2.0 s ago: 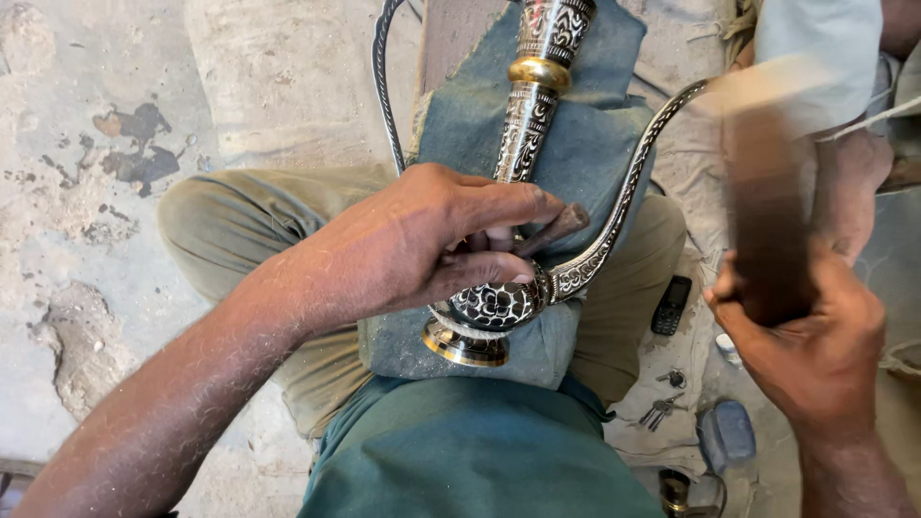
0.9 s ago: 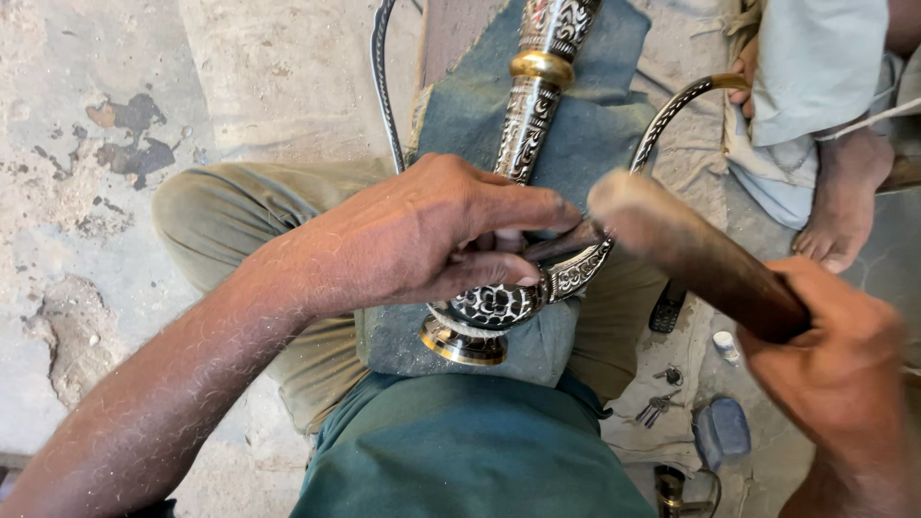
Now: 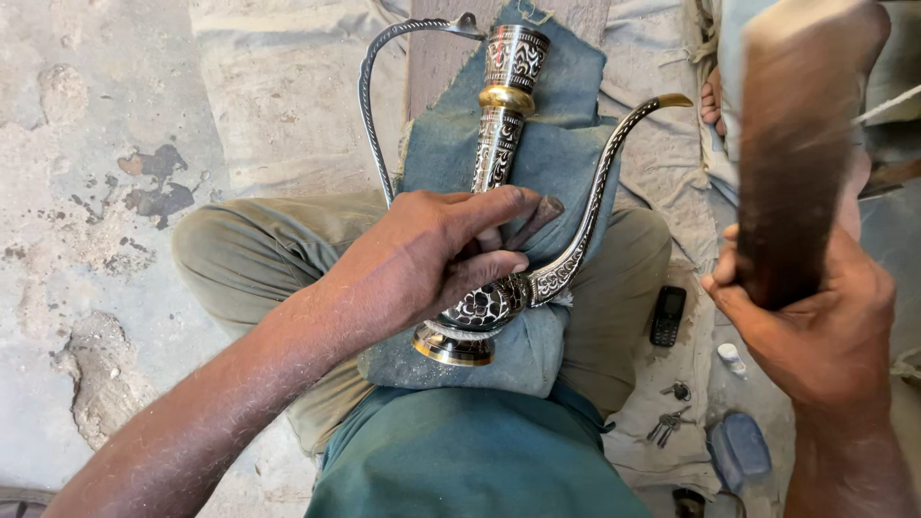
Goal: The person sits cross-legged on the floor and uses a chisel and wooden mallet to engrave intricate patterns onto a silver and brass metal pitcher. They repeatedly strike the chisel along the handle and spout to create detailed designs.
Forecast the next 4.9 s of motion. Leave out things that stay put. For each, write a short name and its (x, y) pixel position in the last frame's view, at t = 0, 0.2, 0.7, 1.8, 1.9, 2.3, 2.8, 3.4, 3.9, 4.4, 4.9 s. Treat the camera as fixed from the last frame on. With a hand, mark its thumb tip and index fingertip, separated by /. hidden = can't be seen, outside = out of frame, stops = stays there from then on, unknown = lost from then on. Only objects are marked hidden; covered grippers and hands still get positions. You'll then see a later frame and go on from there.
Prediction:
wooden mallet stick: (799, 155) (704, 214) (805, 200) (771, 256) (810, 276) (816, 297) (821, 323) (757, 293) (703, 302) (747, 306) (804, 318)
small metal chisel: (530, 226) (527, 234) (532, 245) (538, 266) (547, 266) (547, 269) (559, 272) (552, 278) (544, 256) (443, 271) (511, 290)
left hand: (521, 269)/(540, 210) (520, 269)/(538, 212) (523, 280)/(542, 223) (524, 299)/(574, 250) (523, 304)/(573, 253) (529, 304)/(580, 252) (528, 302)/(584, 261) (538, 308)/(589, 262) (535, 281)/(574, 242) (453, 313)/(455, 251) (504, 324)/(523, 273)
right hand: (716, 280)/(732, 244) (721, 293)/(732, 250) (708, 307)/(724, 271) (689, 330)/(707, 309) (682, 326)/(707, 304) (695, 326)/(707, 313) (696, 319)/(718, 309) (702, 334)/(724, 318) (644, 352)/(668, 325) (550, 314)/(588, 312) (626, 374)/(653, 347)

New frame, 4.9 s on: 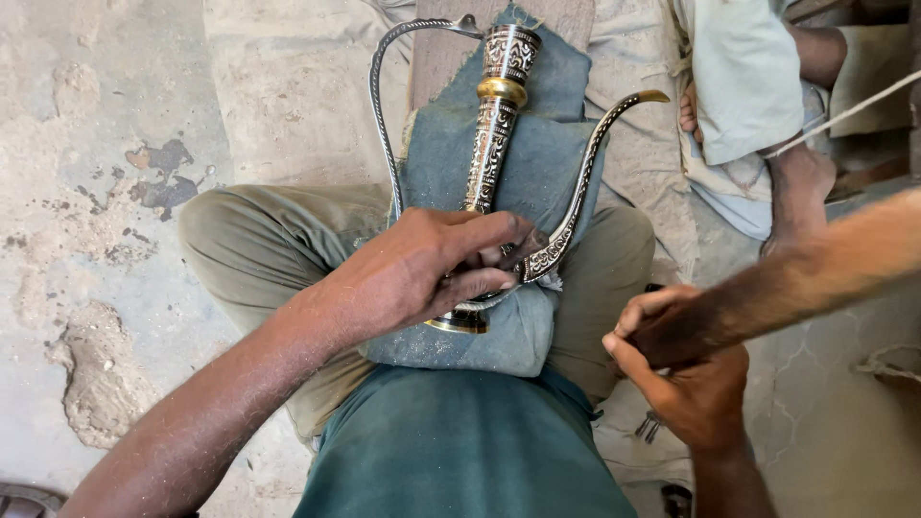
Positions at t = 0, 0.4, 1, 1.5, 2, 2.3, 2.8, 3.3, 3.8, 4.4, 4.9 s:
wooden mallet stick: (784, 285) (700, 246) (665, 284) (665, 279) (702, 266) (817, 269) (680, 285) (680, 281) (752, 275) (576, 145) (505, 160)
small metal chisel: (518, 253) (517, 252) (525, 256) (528, 259) (528, 262) (530, 263) (534, 265) (521, 270) (430, 227) (432, 229) (442, 230)
left hand: (511, 284)/(529, 238) (509, 285)/(528, 229) (515, 286)/(537, 235) (519, 285)/(544, 236) (519, 284)/(547, 241) (518, 287)/(547, 244) (518, 289)/(550, 248) (505, 290)/(539, 250) (453, 261)/(429, 211) (454, 257)/(430, 207) (460, 260)/(438, 217)
right hand: (623, 348)/(648, 319) (681, 302)/(708, 279) (729, 339)/(726, 290) (714, 331)/(726, 294) (711, 331)/(737, 295) (715, 322)/(729, 309) (718, 322)/(734, 294) (721, 342)/(726, 312) (578, 310)/(608, 282) (703, 202)/(688, 145) (645, 204)/(626, 143)

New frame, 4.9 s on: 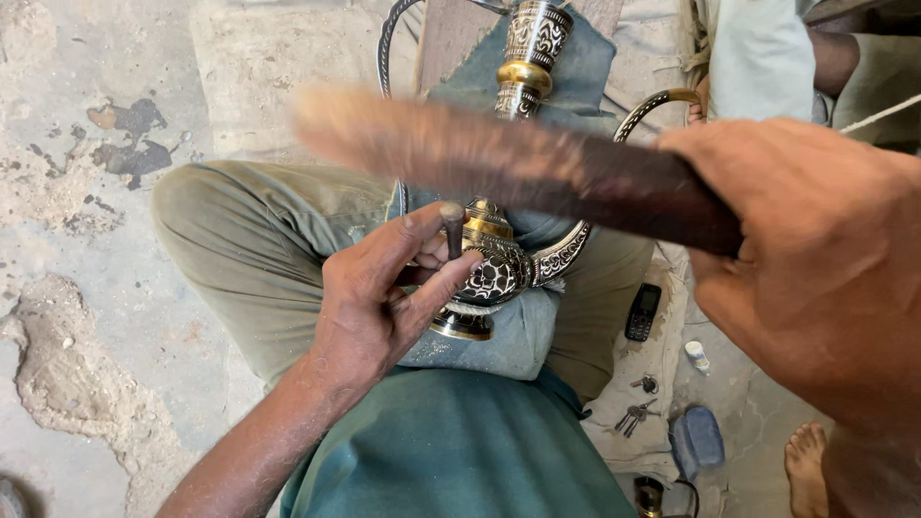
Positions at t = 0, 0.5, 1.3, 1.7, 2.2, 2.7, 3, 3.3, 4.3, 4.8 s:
wooden mallet stick: (532, 165) (514, 141) (550, 192) (599, 131) (781, 136) (739, 313) (733, 307) (722, 249) (776, 276) (726, 311)
small metal chisel: (453, 233) (461, 235) (470, 238) (470, 240) (472, 249) (256, 243) (260, 216) (550, 201) (595, 242) (588, 248)
left hand: (471, 265)/(450, 219) (476, 272)/(460, 223) (479, 272)/(467, 234) (475, 273)/(474, 222) (476, 278)/(476, 229) (279, 244)/(249, 211) (302, 241)/(288, 214) (551, 253)/(563, 184) (566, 270)/(609, 228) (560, 275)/(615, 233)
right hand: (681, 223)/(670, 157) (684, 223)/(664, 154) (694, 256)/(678, 187) (670, 209)/(694, 150) (655, 211)/(680, 143) (550, 323)/(586, 308) (544, 305)/(578, 294) (549, 305)/(571, 289) (673, 345)/(693, 324) (673, 364)/(694, 349)

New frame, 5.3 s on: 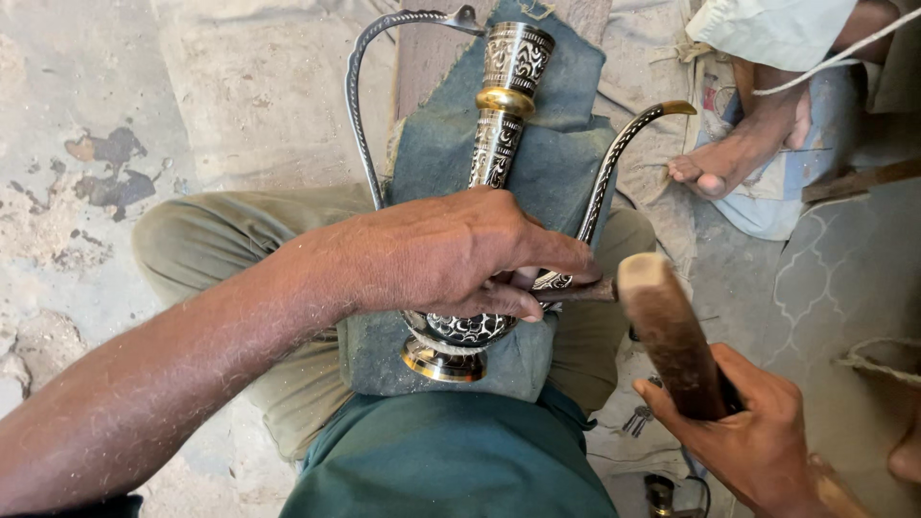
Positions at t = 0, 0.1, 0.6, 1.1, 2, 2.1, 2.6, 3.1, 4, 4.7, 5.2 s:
wooden mallet stick: (673, 338) (809, 344) (823, 376) (753, 376) (800, 389) (735, 381) (710, 364) (673, 364) (590, 320) (736, 299) (753, 375)
small metal chisel: (573, 292) (574, 291) (582, 304) (584, 313) (596, 316) (592, 312) (594, 289) (591, 318) (421, 249) (581, 263) (587, 295)
left hand: (538, 322)/(598, 272) (538, 325)/(600, 278) (545, 333)/(606, 290) (551, 346)/(622, 297) (547, 333)/(609, 302) (566, 339)/(637, 301) (556, 322)/(613, 273) (546, 339)/(623, 306) (446, 294)/(437, 251) (566, 296)/(610, 248) (559, 317)/(620, 291)
right hand: (651, 391)/(678, 371) (676, 384)/(685, 368) (654, 392)/(684, 374) (652, 410)/(683, 399) (654, 395)/(686, 378) (639, 405)/(672, 383) (642, 407)/(662, 392) (646, 405)/(677, 388) (559, 326)/(567, 324) (626, 328)/(661, 298) (635, 334)/(679, 331)

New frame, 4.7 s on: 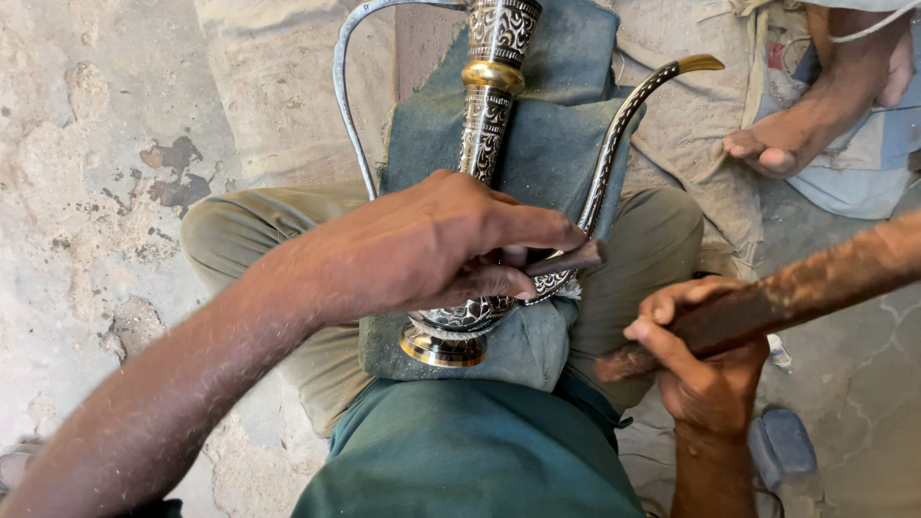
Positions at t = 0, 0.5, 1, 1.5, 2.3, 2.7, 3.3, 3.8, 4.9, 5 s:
wooden mallet stick: (784, 298) (800, 391) (700, 308) (823, 310) (859, 297) (855, 209) (862, 296) (859, 203) (842, 221) (771, 245)
small metal chisel: (558, 262) (567, 297) (507, 205) (546, 240) (510, 235) (539, 253) (520, 255) (533, 250) (530, 269) (534, 269)
left hand: (540, 298)/(592, 245) (535, 321)/(604, 292) (512, 258)/(521, 200) (527, 283)/(554, 231) (505, 285)/(489, 248) (527, 296)/(558, 238) (506, 298)/(529, 235) (515, 298)/(543, 235) (514, 307)/(551, 240) (520, 306)/(554, 243)
right hand: (649, 329)/(691, 296) (658, 337)/(707, 335) (656, 315)/(678, 290) (708, 294)/(764, 277) (752, 305)/(802, 273) (759, 295)/(780, 274) (763, 312)/(797, 257) (752, 304)/(763, 254) (764, 328)/(777, 296) (756, 331)/(760, 303)

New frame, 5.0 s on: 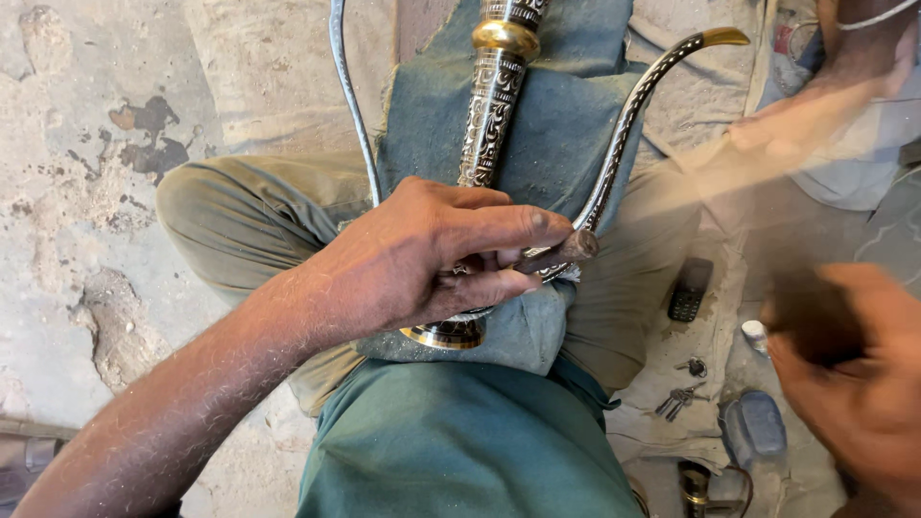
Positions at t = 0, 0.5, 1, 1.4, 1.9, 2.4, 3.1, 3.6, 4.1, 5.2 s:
wooden mallet stick: (784, 237) (722, 264) (717, 260) (671, 243) (879, 267) (889, 266) (670, 236) (703, 181) (675, 179) (897, 206)
small metal chisel: (555, 255) (554, 274) (540, 270) (488, 268) (546, 263) (550, 278) (230, 139) (238, 187) (281, 217) (459, 213)
left hand: (539, 294)/(578, 228) (536, 303)/(573, 261) (538, 299)/(565, 258) (488, 313)/(498, 268) (522, 302)/(560, 245) (524, 312)/(556, 255) (278, 176)/(250, 169) (258, 204)/(243, 191) (302, 228)/(298, 202) (443, 256)/(466, 190)
right hand: (764, 323)/(771, 295) (766, 316)/(779, 292) (764, 313)/(772, 277) (619, 290)/(640, 259) (759, 326)/(796, 299) (797, 342)/(829, 298) (622, 276)/(639, 255) (655, 229)/(659, 225) (642, 222)/(654, 205) (708, 287)/(762, 235)

